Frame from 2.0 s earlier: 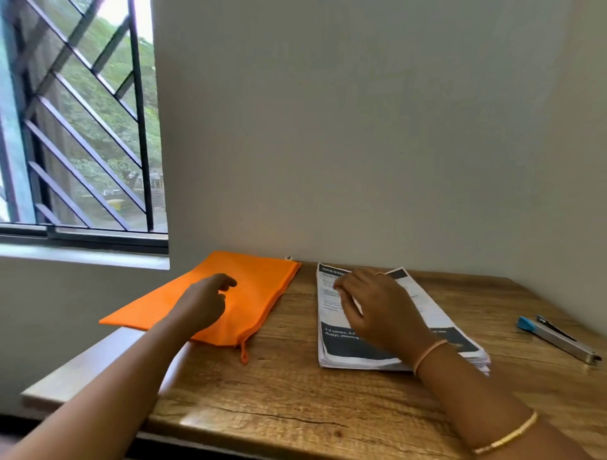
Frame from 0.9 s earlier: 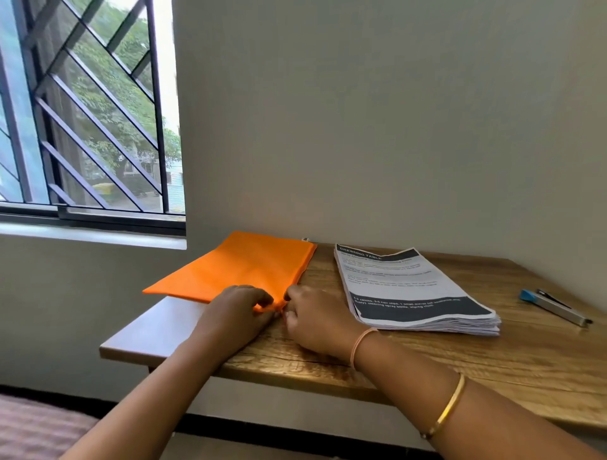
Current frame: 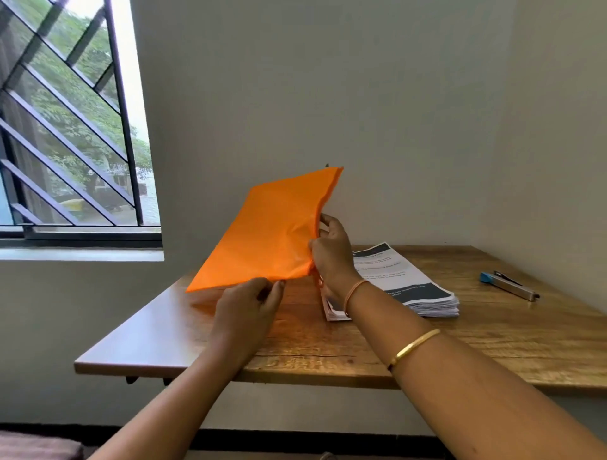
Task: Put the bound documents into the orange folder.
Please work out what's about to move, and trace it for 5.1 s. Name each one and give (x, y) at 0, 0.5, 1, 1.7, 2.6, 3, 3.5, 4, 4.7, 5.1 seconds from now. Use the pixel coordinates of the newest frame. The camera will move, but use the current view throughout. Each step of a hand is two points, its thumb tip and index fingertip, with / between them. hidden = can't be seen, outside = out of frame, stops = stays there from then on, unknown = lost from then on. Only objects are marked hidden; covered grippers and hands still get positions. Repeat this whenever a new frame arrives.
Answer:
orange zip folder: (273, 232) (315, 272) (314, 272) (312, 260) (309, 286) (304, 271) (286, 234) (212, 281) (227, 275) (227, 275)
stack of printed documents: (389, 282) (389, 282) (389, 282) (389, 282) (389, 282) (389, 282) (389, 282) (389, 282) (361, 281) (365, 276)
left hand: (279, 284)/(274, 300) (314, 291)/(314, 295) (311, 297)/(312, 300) (301, 289)/(299, 293) (225, 281)/(222, 268) (350, 293)/(331, 257) (269, 246)/(268, 247) (268, 276)/(267, 277) (316, 262)/(314, 269) (327, 268)/(323, 267)
right hand: (313, 241)/(313, 212) (336, 281)/(340, 272) (312, 303)/(315, 283) (325, 285)/(321, 290) (407, 249)/(409, 252) (396, 223)/(394, 226) (360, 222)/(369, 208) (340, 259)/(343, 260) (384, 272)/(393, 269) (380, 266)/(376, 258)

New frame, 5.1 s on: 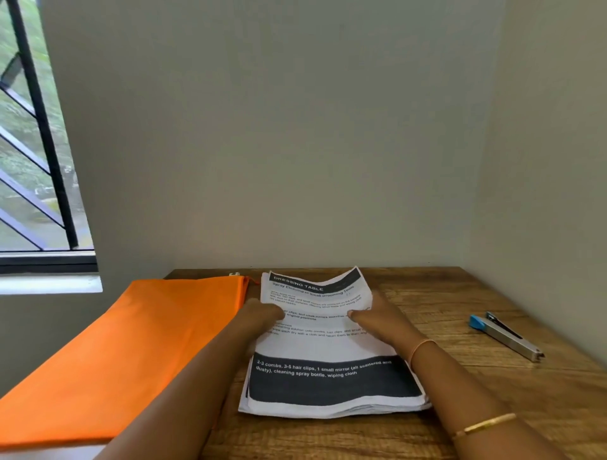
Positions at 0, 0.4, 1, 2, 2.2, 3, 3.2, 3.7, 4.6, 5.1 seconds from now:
stack of printed documents: (324, 338) (322, 318) (345, 238) (329, 266) (304, 249) (304, 250) (316, 267) (339, 260) (333, 273) (319, 256)
left hand: (283, 316)/(279, 312) (283, 298)/(275, 282) (299, 254)/(278, 225) (299, 287)/(298, 284) (282, 274)/(278, 272) (287, 277)/(276, 261) (246, 280)/(238, 267) (279, 306)/(271, 288) (281, 300)/(287, 288) (305, 292)/(303, 276)
right hand: (348, 312)/(345, 299) (360, 300)/(377, 287) (388, 245)/(390, 240) (376, 273)/(375, 275) (374, 271)/(373, 280) (356, 283)/(354, 262) (383, 277)/(380, 258) (406, 261)/(409, 252) (410, 268)/(424, 254) (336, 292)/(334, 276)

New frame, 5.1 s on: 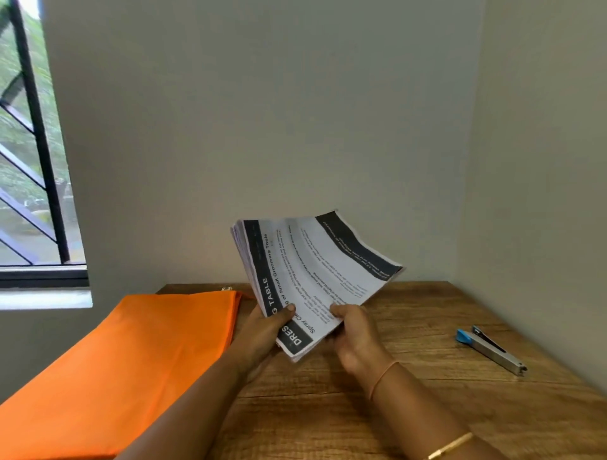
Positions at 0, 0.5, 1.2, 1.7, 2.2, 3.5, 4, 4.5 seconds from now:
stack of printed documents: (308, 272) (325, 266) (316, 257) (321, 279) (278, 277) (321, 275) (318, 286) (309, 273)
left hand: (296, 307)/(294, 291) (266, 308)/(263, 285) (276, 309)/(264, 291) (283, 341)/(294, 306) (267, 294)/(269, 278) (261, 321)/(253, 296) (266, 303)/(265, 298) (280, 297)/(279, 285)
right hand: (327, 307)/(325, 291) (361, 293)/(358, 272) (362, 288)/(358, 277) (368, 298)/(361, 280) (347, 294)/(393, 268) (386, 288)/(383, 283) (395, 278)/(392, 273) (330, 298)/(325, 290)

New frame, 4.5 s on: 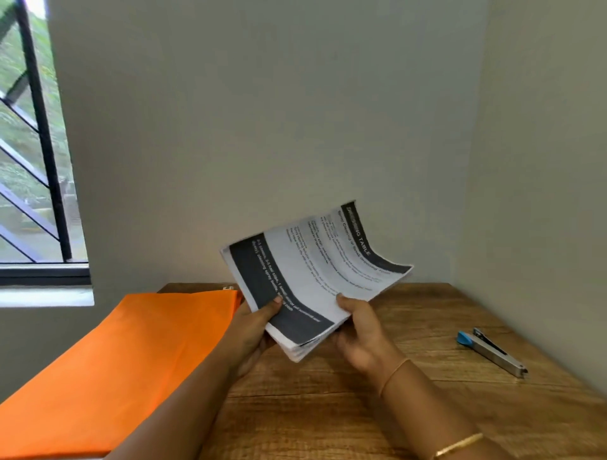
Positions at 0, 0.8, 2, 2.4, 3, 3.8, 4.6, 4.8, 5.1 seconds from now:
stack of printed documents: (311, 273) (325, 256) (264, 268) (295, 275) (324, 279) (301, 287) (305, 337) (306, 341) (315, 339)
left hand: (282, 297)/(282, 285) (283, 319)/(276, 284) (243, 286)/(239, 273) (255, 288)/(248, 272) (257, 319)/(254, 299) (284, 298)/(282, 281) (263, 323)/(275, 312) (267, 324)/(273, 315) (227, 295)/(230, 300)
right hand: (332, 298)/(327, 290) (366, 279)/(360, 266) (341, 290)/(336, 297) (366, 294)/(361, 279) (397, 283)/(394, 277) (362, 321)/(353, 304) (346, 324)/(322, 313) (338, 340)/(322, 324) (346, 337)/(331, 323)

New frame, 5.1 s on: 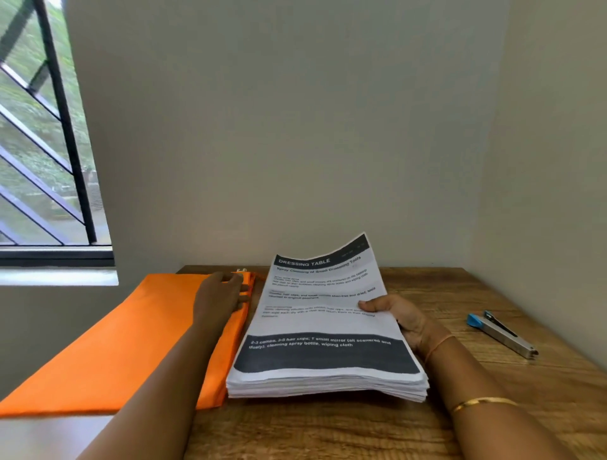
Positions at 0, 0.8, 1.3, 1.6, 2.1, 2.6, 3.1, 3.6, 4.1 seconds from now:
orange zip folder: (152, 334) (160, 332) (158, 331) (160, 330) (199, 324) (213, 317) (229, 324) stops
stack of printed documents: (324, 318) (330, 321) (331, 321) (332, 318) (330, 334) (325, 350) (318, 322) (309, 317) (315, 306)
left hand: (240, 275)/(243, 280) (242, 317)/(218, 321) (235, 322)/(223, 316) (214, 305)/(220, 306) (244, 285)/(254, 265) (236, 273)/(237, 258) (266, 278)/(273, 270) (265, 278)/(278, 274) (259, 284)/(275, 263)
right hand: (354, 316)/(340, 303) (366, 320)/(355, 309) (366, 320)/(355, 310) (368, 316)/(355, 305) (363, 317)/(349, 310) (357, 329)/(340, 324) (353, 319)/(339, 308) (348, 314)/(336, 305) (356, 307)/(348, 298)

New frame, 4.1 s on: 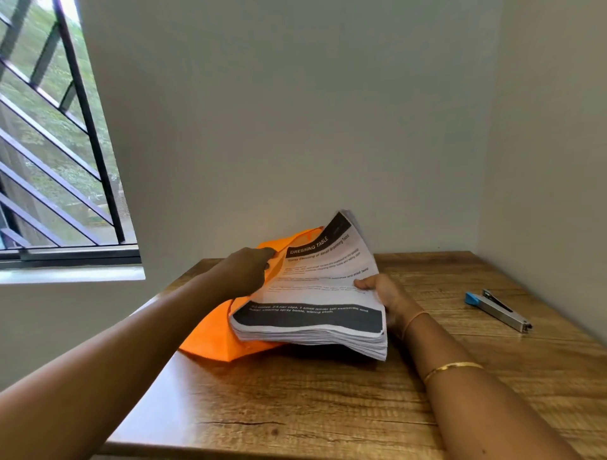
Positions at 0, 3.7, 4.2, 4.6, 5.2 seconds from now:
orange zip folder: (232, 302) (284, 321) (264, 339) (269, 342) (250, 352)
stack of printed documents: (315, 289) (281, 321) (259, 338) (254, 337) (254, 337)
left hand: (260, 269)/(276, 250) (246, 265)/(237, 262) (236, 292)/(226, 263) (316, 275)/(313, 273) (320, 283)/(323, 272)
right hand: (354, 289)/(346, 281) (350, 278)/(346, 284) (316, 304)/(313, 297) (321, 301)/(334, 317) (329, 276)/(329, 269)

